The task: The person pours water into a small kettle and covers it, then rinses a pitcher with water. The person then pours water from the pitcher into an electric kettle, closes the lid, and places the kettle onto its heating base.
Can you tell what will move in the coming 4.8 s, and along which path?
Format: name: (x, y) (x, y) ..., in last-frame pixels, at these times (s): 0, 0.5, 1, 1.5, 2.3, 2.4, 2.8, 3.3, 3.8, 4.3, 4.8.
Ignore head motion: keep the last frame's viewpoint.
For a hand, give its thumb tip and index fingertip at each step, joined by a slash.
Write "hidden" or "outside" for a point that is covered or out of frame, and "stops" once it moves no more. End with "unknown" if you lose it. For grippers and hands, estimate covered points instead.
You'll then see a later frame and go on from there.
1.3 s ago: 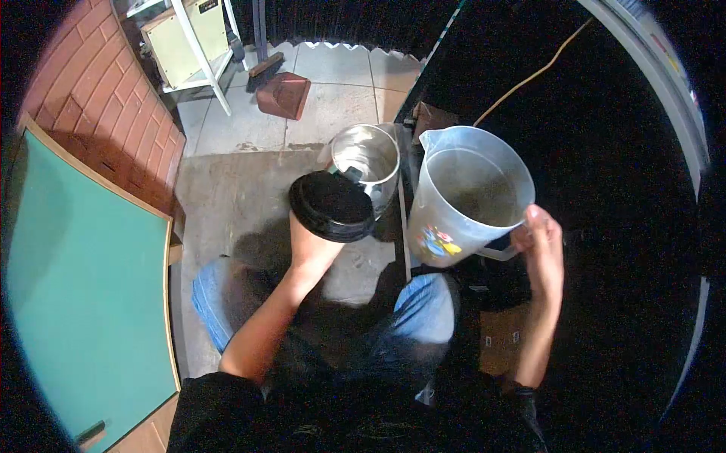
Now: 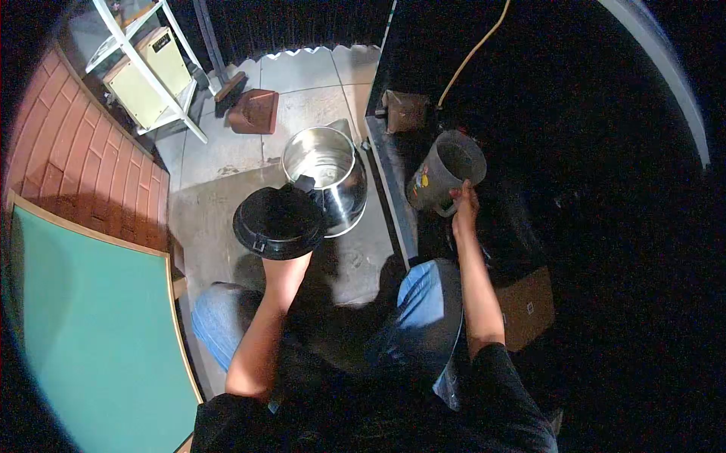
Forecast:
steel electric kettle with black lid: (321, 187) (322, 186) (332, 189) (335, 187) (343, 184) (343, 184) (355, 193) (336, 194) (270, 184) hidden hidden
left hand: (316, 225)/(303, 212) (319, 223)/(306, 212) (325, 224)/(320, 208) (330, 222)/(319, 223) (336, 232)/(326, 229) (334, 233)/(325, 232) (343, 236)/(335, 235) (325, 238)/(320, 237) (238, 240)/(249, 250) unknown
right hand: (468, 181)/(460, 181) (460, 196)/(457, 199) (327, 273)/(322, 244) (332, 189)/(351, 136) (365, 138)/(362, 134) (362, 139)/(361, 138) (375, 151)/(372, 148) (365, 140)/(361, 139) (306, 133)/(309, 125) unknown

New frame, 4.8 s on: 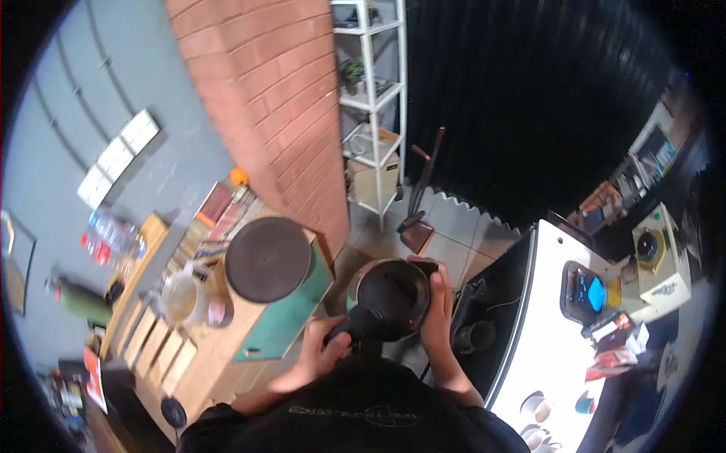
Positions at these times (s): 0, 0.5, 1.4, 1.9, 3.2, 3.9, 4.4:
steel electric kettle with black lid: (387, 299) (286, 375) outside (161, 444) (142, 420) stops
left hand: (349, 337)/(351, 334) (272, 430)/(292, 425) outside outside (145, 422)/(158, 424) (156, 418)/(164, 421) (145, 412)/(155, 411)
right hand: (438, 273)/(417, 263) (313, 326)/(294, 324) (157, 441)/(160, 438) (139, 419)/(142, 418) (125, 405)/(130, 408) (127, 410)/(133, 414) (127, 415)/(135, 419)

